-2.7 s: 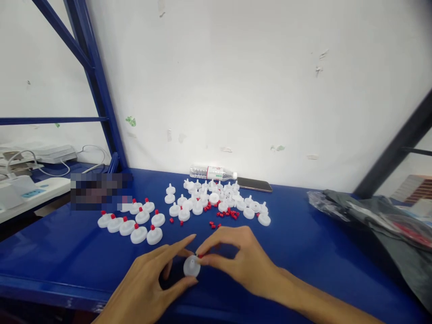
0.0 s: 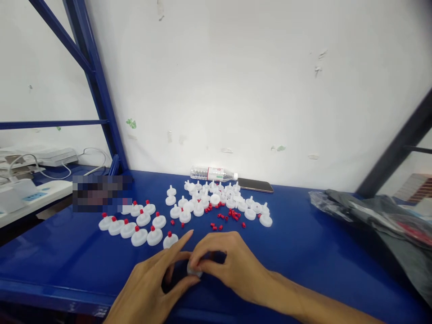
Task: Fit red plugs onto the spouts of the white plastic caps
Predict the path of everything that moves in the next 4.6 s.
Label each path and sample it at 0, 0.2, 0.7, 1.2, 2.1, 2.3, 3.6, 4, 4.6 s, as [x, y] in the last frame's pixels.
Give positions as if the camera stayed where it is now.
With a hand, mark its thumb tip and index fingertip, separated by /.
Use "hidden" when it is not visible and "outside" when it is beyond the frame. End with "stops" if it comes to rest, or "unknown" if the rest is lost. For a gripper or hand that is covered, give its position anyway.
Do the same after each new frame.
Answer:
white spouted cap: [194, 269] [195, 268] [194, 269] [126, 240] hidden hidden [120, 244] stops
white spouted cap: hidden hidden hidden hidden hidden [254, 203] [198, 266] [202, 259] [205, 260]
small red plug: hidden [193, 262] [155, 246] [123, 233] hidden hidden [117, 235] stops
small red plug: hidden hidden hidden hidden hidden hidden hidden [222, 224] [206, 249]
left hand: [192, 272]/[190, 234] [193, 272]/[192, 233] [193, 270]/[192, 232] [169, 240]/[164, 215] [161, 238]/[157, 218] [163, 248]/[161, 229] [189, 268]/[203, 262] [196, 275]/[210, 263] [197, 278]/[213, 258]
right hand: [193, 266]/[186, 268] [192, 266]/[187, 266] [192, 265]/[182, 266] [214, 222]/[209, 221] [257, 208]/[261, 210] [247, 198]/[250, 202] [244, 222]/[244, 227] [224, 227]/[220, 227] [203, 258]/[196, 247]

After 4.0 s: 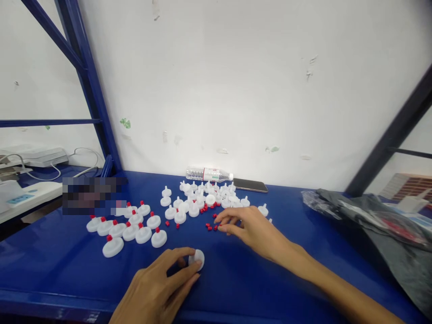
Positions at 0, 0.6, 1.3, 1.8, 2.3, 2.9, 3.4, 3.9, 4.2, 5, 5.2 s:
white spouted cap: [196, 260] [200, 260] [165, 236] stops
white spouted cap: [260, 219] [260, 219] [257, 228] [191, 267] [189, 264] [194, 265] [195, 266] [180, 263] [153, 249] stops
white spouted cap: [245, 217] [245, 217] [245, 217] [245, 217] [245, 217] [245, 217] [245, 217] [245, 217] [245, 217] [188, 267] [187, 263]
small red plug: [217, 224] [200, 250] [162, 229] stops
small red plug: hidden hidden hidden hidden hidden [191, 253] [193, 252] [180, 255] [151, 240] stops
left hand: [191, 276]/[205, 264] [192, 279]/[207, 259] [175, 263]/[181, 242] [193, 275]/[195, 252] [186, 269]/[194, 249] [189, 271]/[192, 239] [190, 272]/[193, 239] [178, 260]/[179, 234] [153, 245]/[153, 220] [193, 274]/[196, 253] [190, 270]/[194, 249]
right hand: [219, 227]/[215, 227] [198, 258]/[190, 248] [259, 225]/[259, 230] [237, 216]/[236, 221] [268, 220]/[268, 225] [195, 256]/[189, 256] [196, 257]/[188, 259] [200, 247]/[195, 240] [242, 205]/[244, 209] [214, 228]/[212, 226] [216, 228]/[216, 230]

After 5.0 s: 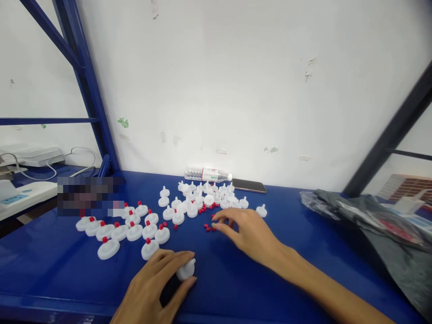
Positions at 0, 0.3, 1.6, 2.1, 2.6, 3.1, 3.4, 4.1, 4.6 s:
white spouted cap: [186, 269] [185, 265] hidden [132, 252] stops
white spouted cap: hidden hidden hidden [237, 208] [226, 210] [195, 251] [195, 257] [197, 262] [197, 261]
small red plug: hidden [213, 230] hidden [129, 243] stops
small red plug: hidden hidden hidden hidden hidden [208, 229] [208, 227] [203, 240] [198, 253]
right hand: [212, 229]/[210, 227] [215, 228]/[214, 231] [242, 196]/[239, 194] [240, 204]/[236, 203] [230, 208]/[227, 207] [216, 222]/[213, 219] [209, 230]/[207, 231] [198, 261]/[194, 256] [239, 199]/[239, 200]

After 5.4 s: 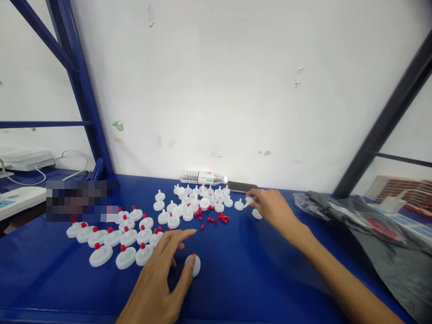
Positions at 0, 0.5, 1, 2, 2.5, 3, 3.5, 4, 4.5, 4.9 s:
white spouted cap: [193, 265] [186, 275] [176, 248] [178, 275] [178, 274] [178, 273] [172, 265] [179, 257] [189, 262] [196, 265]
white spouted cap: [249, 201] [193, 264] [189, 272] [193, 266] [191, 266] [191, 265] [174, 245] stops
small red plug: hidden hidden [192, 249] [189, 247] [186, 253] stops
left hand: [192, 254]/[193, 232] [194, 264]/[205, 251] [182, 250]/[183, 233] [192, 272]/[195, 257] [192, 272]/[194, 260] [191, 271]/[194, 262] [180, 263]/[180, 237] [188, 261]/[184, 235] unknown
right hand: [249, 203]/[244, 199] [200, 261]/[190, 235] [200, 267]/[204, 259] [194, 247]/[189, 249] [188, 256]/[189, 255] [187, 258]/[188, 258] [213, 219]/[211, 219] [225, 224]/[226, 225] [227, 227]/[225, 228] [209, 229]/[204, 229]

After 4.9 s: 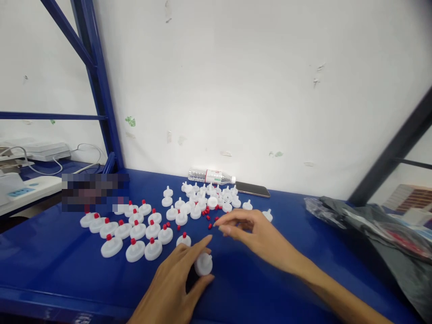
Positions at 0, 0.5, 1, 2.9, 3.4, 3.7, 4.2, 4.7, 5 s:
white spouted cap: [203, 264] [205, 266] [206, 267] [219, 245] stops
small red plug: [216, 225] [206, 252] [210, 258] [222, 237] stops
small red plug: hidden hidden hidden hidden hidden hidden [81, 228] [84, 220] [92, 206]
right hand: [220, 229]/[214, 228] [210, 256]/[202, 257] [210, 264]/[206, 265] [218, 242]/[215, 248] [218, 242]/[214, 248] [217, 241]/[214, 247] [217, 240]/[215, 249] stops

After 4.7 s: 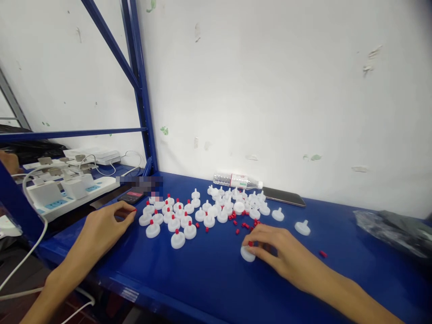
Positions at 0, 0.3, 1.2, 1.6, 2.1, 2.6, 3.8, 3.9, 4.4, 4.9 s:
white spouted cap: [302, 228] [302, 228] [302, 228] [302, 228] [302, 228] [302, 228] [305, 226] [299, 226] [279, 249] [279, 253]
small red plug: [134, 212] [141, 201] hidden hidden hidden hidden hidden hidden hidden hidden
small red plug: hidden hidden [200, 226] [200, 226] [200, 226] [200, 226] [200, 226] [200, 226] [208, 227] [222, 226]
left hand: [137, 212]/[136, 213] [140, 206]/[139, 201] [144, 210]/[142, 203] [195, 255]/[203, 240] [183, 229]/[188, 221] [154, 232]/[135, 242] [229, 245]/[231, 228] [203, 227]/[207, 224] [203, 228]/[207, 231] [220, 230]/[222, 225]
right hand: [248, 246]/[245, 255] [248, 246]/[245, 256] [248, 246]/[245, 255] [248, 245]/[245, 256] [248, 245]/[246, 256] [247, 244]/[245, 255] [305, 221]/[306, 222] [300, 223]/[302, 227] [278, 245]/[279, 250] [272, 252]/[274, 256]

